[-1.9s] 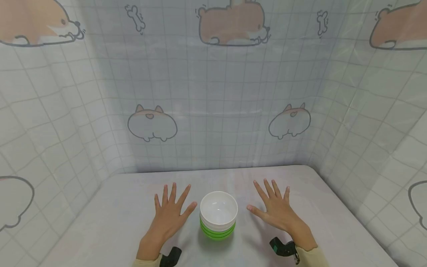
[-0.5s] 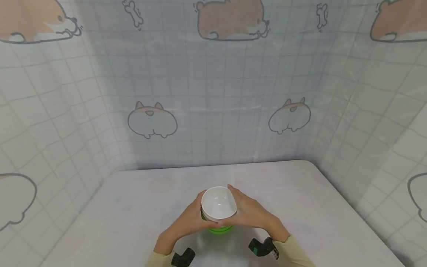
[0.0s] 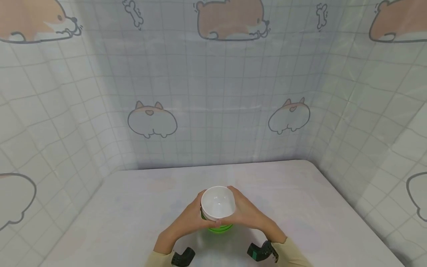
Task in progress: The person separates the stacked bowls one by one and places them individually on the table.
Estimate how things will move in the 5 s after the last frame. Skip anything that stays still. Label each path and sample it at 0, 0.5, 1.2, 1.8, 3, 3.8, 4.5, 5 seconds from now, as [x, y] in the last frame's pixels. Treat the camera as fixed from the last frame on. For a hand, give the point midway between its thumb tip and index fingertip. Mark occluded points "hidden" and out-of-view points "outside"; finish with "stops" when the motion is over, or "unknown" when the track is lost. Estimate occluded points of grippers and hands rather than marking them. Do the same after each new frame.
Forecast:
white bowl: [218, 203] [219, 201] [222, 196] [239, 186] [256, 198] stops
right hand: [212, 206] [213, 205] [218, 198] [234, 189] [253, 202] [250, 204] [252, 205] [256, 204]

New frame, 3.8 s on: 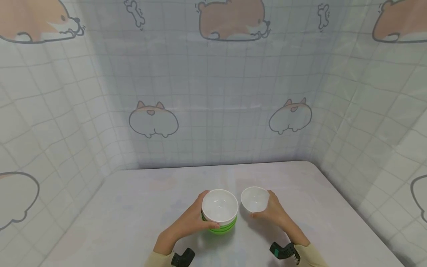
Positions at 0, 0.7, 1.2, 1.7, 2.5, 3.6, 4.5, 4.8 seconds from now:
white bowl: [220, 207] [220, 207] [220, 207] [220, 207] [219, 204] [218, 203] [236, 195] [247, 203]
right hand: [251, 204] [253, 205] [257, 204] [246, 194] [215, 205] [213, 204] [233, 198] [244, 205]

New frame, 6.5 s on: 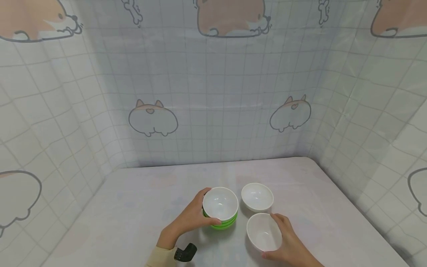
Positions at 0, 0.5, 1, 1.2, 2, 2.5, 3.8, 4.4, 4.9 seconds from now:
white bowl: [264, 233] [264, 234] [263, 234] [264, 234] [263, 241] stops
right hand: [259, 238] [260, 239] [259, 239] [260, 239] [262, 218] [238, 201] [215, 209] [216, 208] [219, 203]

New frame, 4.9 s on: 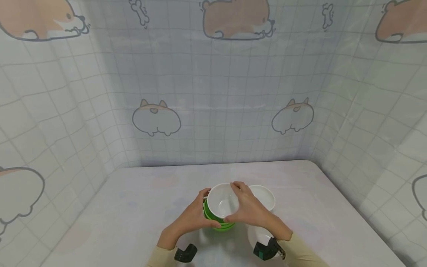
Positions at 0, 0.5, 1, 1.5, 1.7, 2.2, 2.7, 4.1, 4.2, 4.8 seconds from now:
white bowl: [223, 201] [236, 189] [261, 179] [276, 180] [279, 180] [285, 184] [285, 186] [283, 191] stops
right hand: [222, 202] [235, 190] [260, 182] [276, 183] [280, 183] [286, 187] [286, 190] [284, 194] stops

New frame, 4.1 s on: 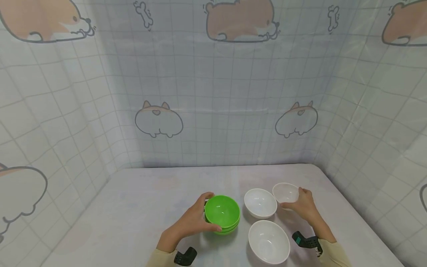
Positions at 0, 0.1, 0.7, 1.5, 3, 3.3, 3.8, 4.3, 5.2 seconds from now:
green bowl: [222, 211] [222, 211] [222, 211] [222, 211] [220, 216] [218, 215] [218, 213] [221, 211] [255, 202]
right hand: [287, 198] [287, 198] [287, 197] [284, 194] [216, 218] [215, 216] [213, 218] [218, 215] [252, 205]

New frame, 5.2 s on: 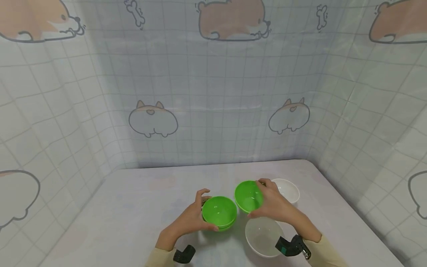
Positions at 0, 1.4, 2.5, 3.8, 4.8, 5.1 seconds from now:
green bowl: [250, 197] [290, 216] [290, 219] [290, 220] [296, 221] [296, 221]
right hand: [246, 200] [289, 220] [288, 222] [289, 224] [230, 211] [214, 217]

